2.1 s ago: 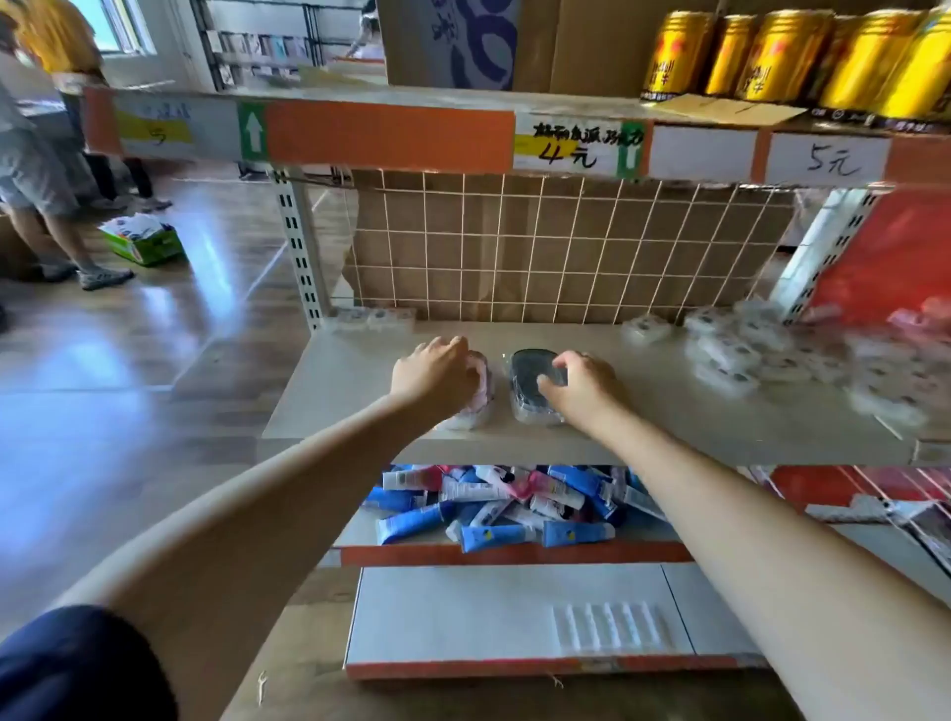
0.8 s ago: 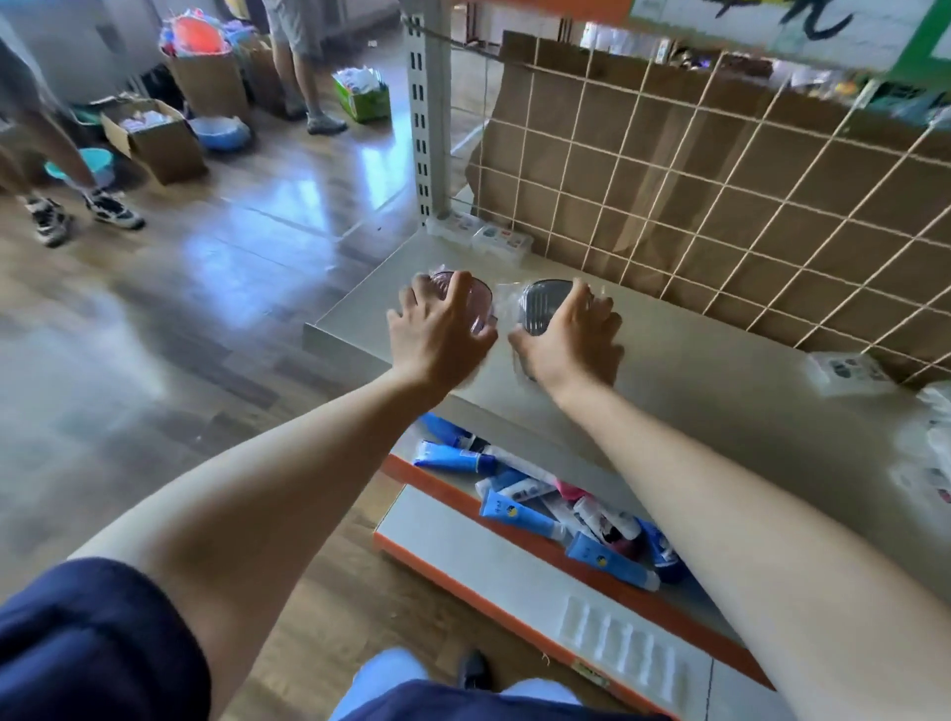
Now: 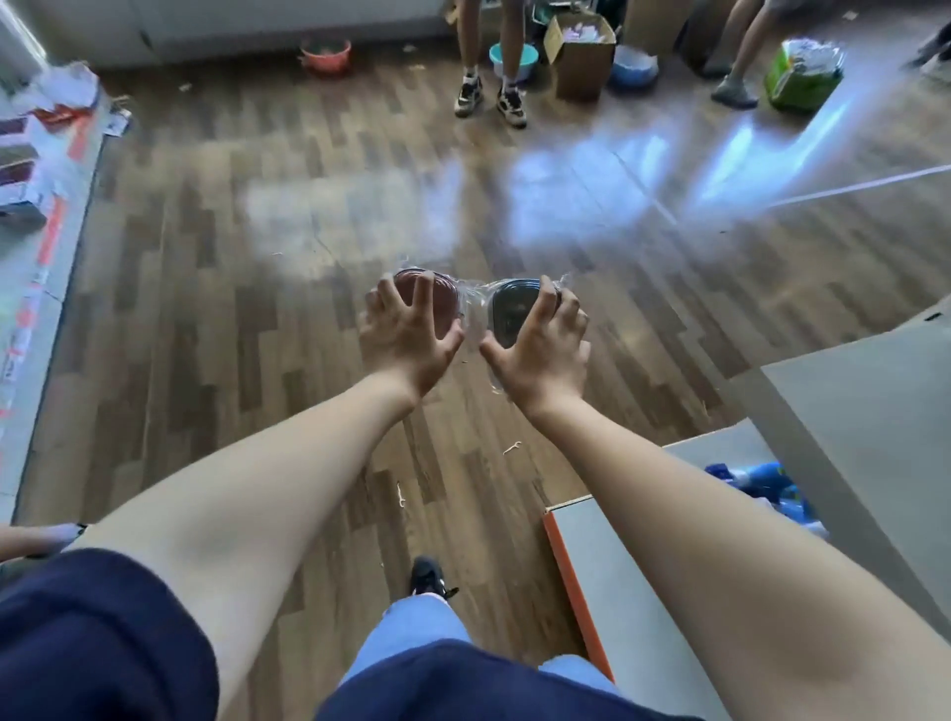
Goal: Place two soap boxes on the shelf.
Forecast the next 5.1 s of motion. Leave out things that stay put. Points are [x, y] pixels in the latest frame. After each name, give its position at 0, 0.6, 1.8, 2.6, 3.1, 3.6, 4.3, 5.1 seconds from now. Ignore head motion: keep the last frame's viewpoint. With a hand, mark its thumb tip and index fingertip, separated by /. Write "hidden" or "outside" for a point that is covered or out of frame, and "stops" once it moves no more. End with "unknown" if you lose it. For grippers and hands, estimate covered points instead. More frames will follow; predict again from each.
pink-lidded soap box: [426, 308] [251, 259] [84, 50] outside outside outside outside outside
blue-lidded soap box: [516, 317] [311, 239] [127, 25] outside outside outside outside outside
left hand: [457, 320]/[424, 281] [266, 251]/[229, 230] [92, 31]/[60, 20] outside outside outside outside outside
right hand: [483, 331]/[549, 280] [281, 249]/[330, 206] [105, 30]/[137, 3] outside outside outside outside outside

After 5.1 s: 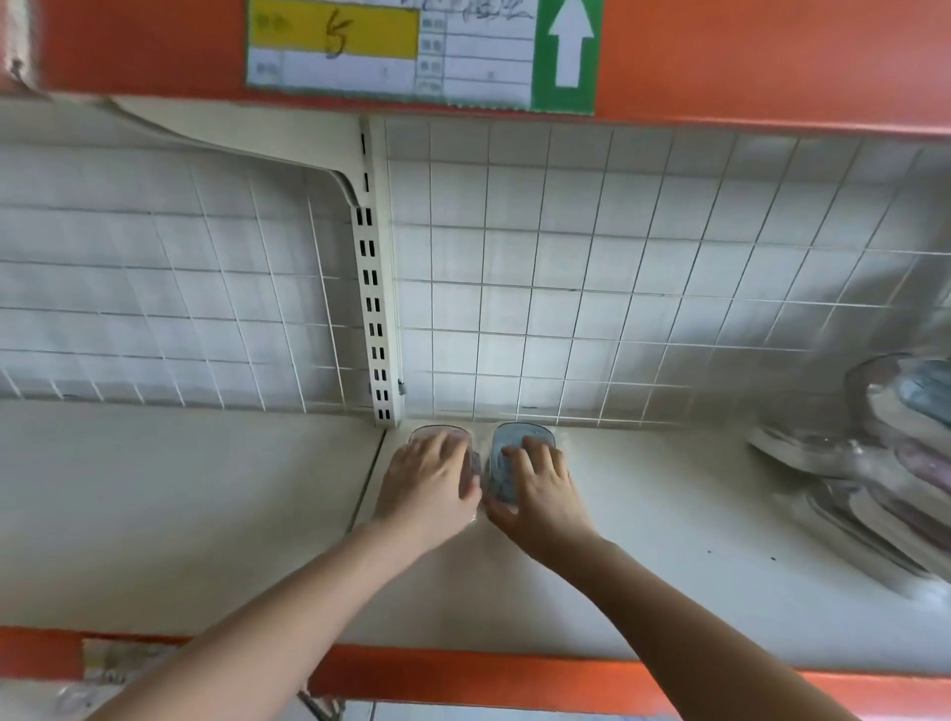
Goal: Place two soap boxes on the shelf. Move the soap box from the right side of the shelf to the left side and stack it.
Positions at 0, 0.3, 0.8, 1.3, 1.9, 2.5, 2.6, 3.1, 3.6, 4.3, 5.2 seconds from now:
pink-lidded soap box: [440, 458] [431, 439] [433, 432] [433, 441] stops
blue-lidded soap box: [519, 459] [504, 440] [506, 437] [514, 441] stops
blue-lidded soap box: [924, 401] [924, 401] [924, 401] [924, 401] [924, 401] outside [940, 398] [943, 402] outside outside [926, 392]
pink-lidded soap box: [915, 467] [915, 467] [915, 467] [915, 467] [915, 467] [915, 467] [915, 467] [915, 467] outside [911, 480] [755, 442]
left hand: [471, 474]/[464, 452] [457, 456]/[450, 435] [458, 446]/[452, 427] [512, 426]/[508, 435] [795, 419]/[783, 412] [945, 398]/[892, 383] [946, 402]/[902, 390] outside/[899, 379] outside outside [858, 451]/[770, 414]
right hand: [482, 493]/[505, 454] [469, 480]/[492, 441] [481, 466]/[496, 422] [535, 454]/[550, 437] [854, 445]/[877, 437] outside outside outside outside outside outside

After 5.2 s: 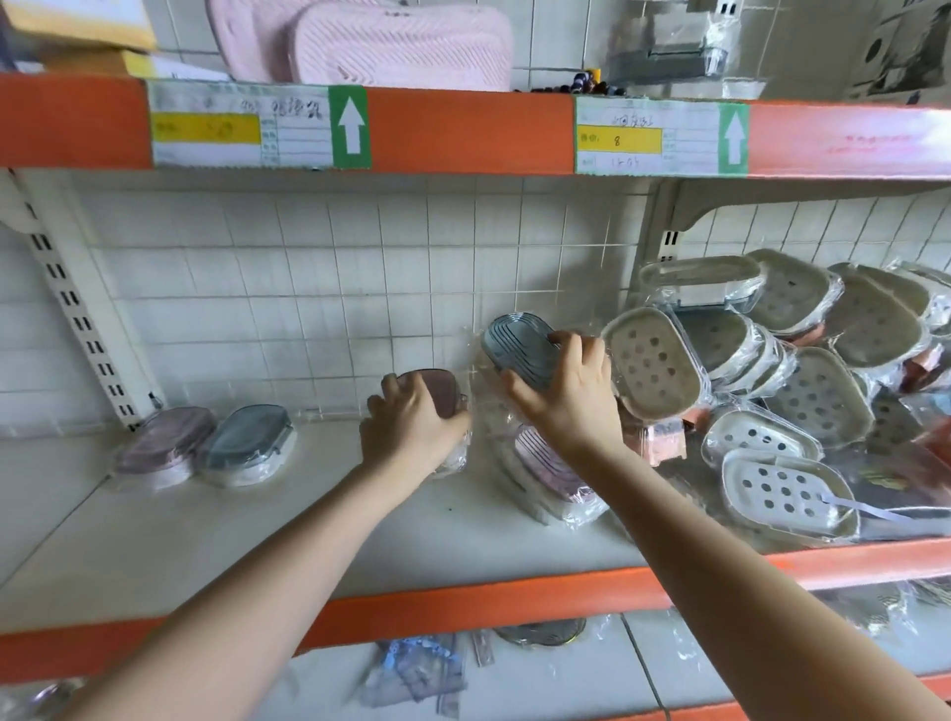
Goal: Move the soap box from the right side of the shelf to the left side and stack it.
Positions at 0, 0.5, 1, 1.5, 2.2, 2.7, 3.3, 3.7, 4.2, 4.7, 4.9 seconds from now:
blue-lidded soap box: [523, 354] [380, 408] [333, 481] [352, 489] stops
pink-lidded soap box: [435, 412] [289, 472] [196, 524] [181, 529] [129, 529] [122, 432] [153, 416] stops
left hand: [467, 406]/[417, 385] [325, 458]/[286, 435] [218, 520]/[188, 483] [183, 506]/[153, 481] [105, 588]/[107, 502] [93, 463]/[110, 410] [138, 449]/[134, 399] [133, 449]/[130, 397] [127, 450]/[143, 415] [300, 476]/[307, 452] [310, 483]/[311, 454]
right hand: [501, 371]/[553, 346] [356, 426]/[409, 395] [307, 494]/[360, 468] [225, 525]/[261, 497] [83, 607]/[172, 503] [104, 462]/[170, 414] [127, 442]/[189, 403] [125, 446]/[184, 406] [199, 441]/[228, 411] [304, 512]/[369, 468] [305, 517]/[377, 475]

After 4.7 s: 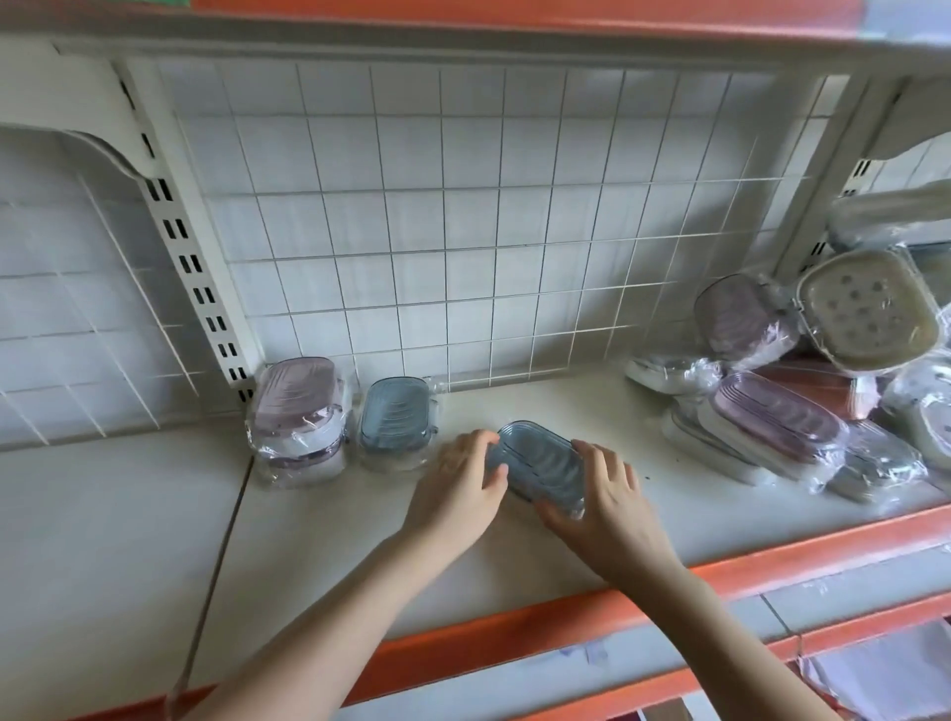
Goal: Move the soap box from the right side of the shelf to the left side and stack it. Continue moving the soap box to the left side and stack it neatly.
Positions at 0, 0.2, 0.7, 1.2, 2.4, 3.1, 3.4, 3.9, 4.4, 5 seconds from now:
blue-lidded soap box: [538, 465] [540, 466] [544, 457] [480, 408] [398, 390] stops
pink-lidded soap box: [777, 425] [777, 425] [777, 425] [777, 425] [777, 425] [777, 425] [777, 425] [777, 425] [739, 407] [710, 421]
left hand: [502, 459]/[495, 431] [511, 465]/[495, 433] [508, 471]/[488, 425] [448, 447]/[423, 414] [371, 461]/[369, 425] [399, 447]/[414, 423] [498, 431]/[514, 420] [667, 421]/[671, 413] [727, 415]/[716, 394] [667, 435]/[661, 420]
right hand: [533, 499]/[569, 444] [539, 505]/[578, 450] [543, 516]/[593, 430] [469, 451]/[526, 384] [401, 423]/[434, 393] [466, 403]/[480, 393] [565, 415]/[578, 402] [744, 425]/[763, 405] [742, 419]/[769, 396] [720, 437]/[750, 401]

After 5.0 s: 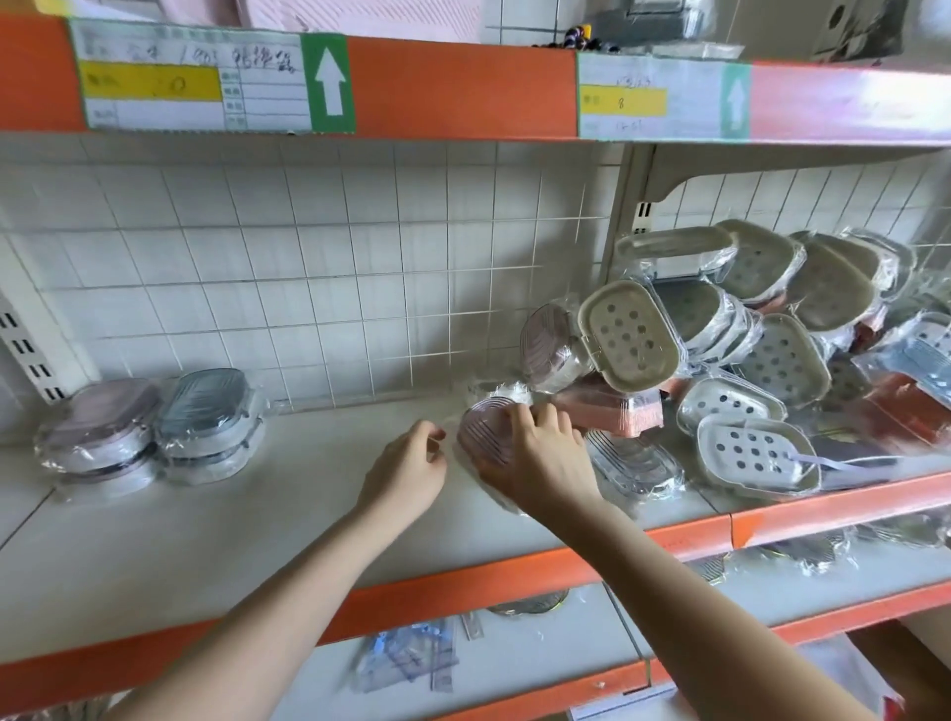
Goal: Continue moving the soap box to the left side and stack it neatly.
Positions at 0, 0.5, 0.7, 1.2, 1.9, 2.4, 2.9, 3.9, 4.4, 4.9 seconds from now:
pink-lidded soap box: [495, 439] [414, 477] [398, 473] [401, 484] [389, 483] [295, 516] [194, 531] [63, 509] [49, 404] [78, 388]
clear gray-lidded soap box: [527, 463] [527, 463] [527, 463] [521, 447] [497, 471] [406, 483] [325, 489] [120, 513] stops
left hand: [437, 451]/[441, 437] [356, 465]/[361, 456] [364, 465]/[371, 454] [422, 454]/[385, 440] [421, 468]/[365, 442] [339, 491]/[264, 471] [240, 514]/[174, 489] [92, 533]/[65, 466] [57, 442]/[28, 388] [75, 428]/[59, 379]
right hand: [465, 451]/[514, 418] [387, 487]/[437, 455] [372, 481]/[424, 459] [475, 444]/[497, 423] [464, 477]/[515, 443] [374, 486]/[436, 447] [296, 494]/[363, 445] [153, 508]/[192, 459] [38, 470]/[112, 391] [75, 419]/[130, 392]

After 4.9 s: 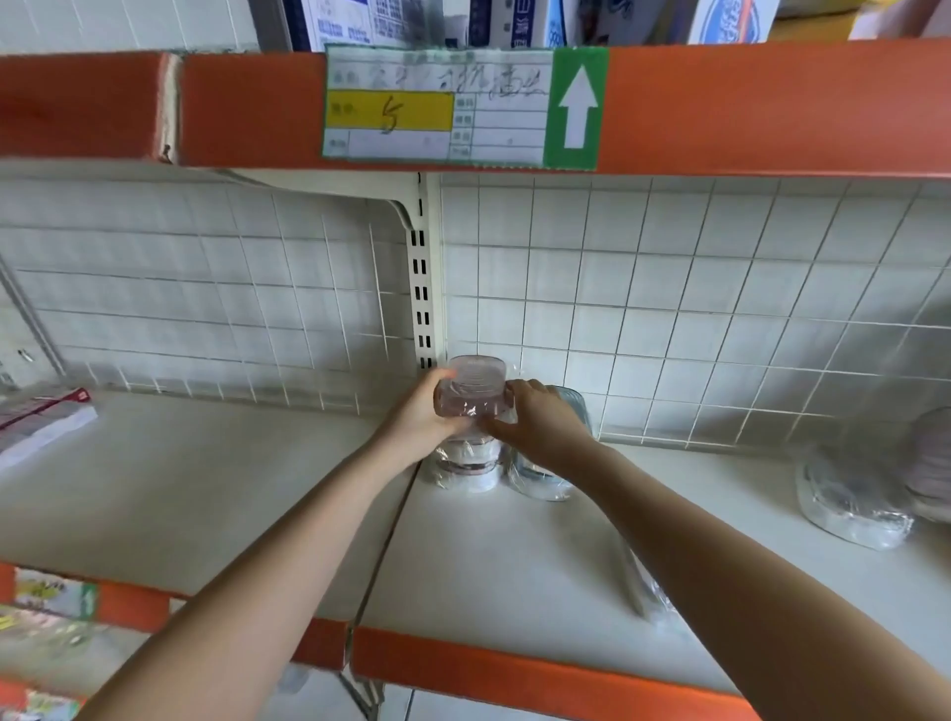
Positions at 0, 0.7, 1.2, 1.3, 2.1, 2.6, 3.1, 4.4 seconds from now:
clear gray-lidded soap box: [648, 580] [648, 580] [692, 551] [697, 549] [655, 465] [646, 459] [635, 464] [635, 464]
left hand: [473, 427]/[459, 377] [489, 406]/[490, 383] [653, 552]/[622, 532] [665, 570]/[631, 533] [639, 515]/[642, 486] [643, 506]/[641, 480] [788, 512]/[799, 500] outside
right hand: [477, 419]/[504, 399] [577, 441]/[577, 423] [662, 606]/[705, 533] [669, 610]/[709, 539] [651, 502]/[667, 477] [652, 486]/[678, 463] [855, 520]/[891, 509] outside

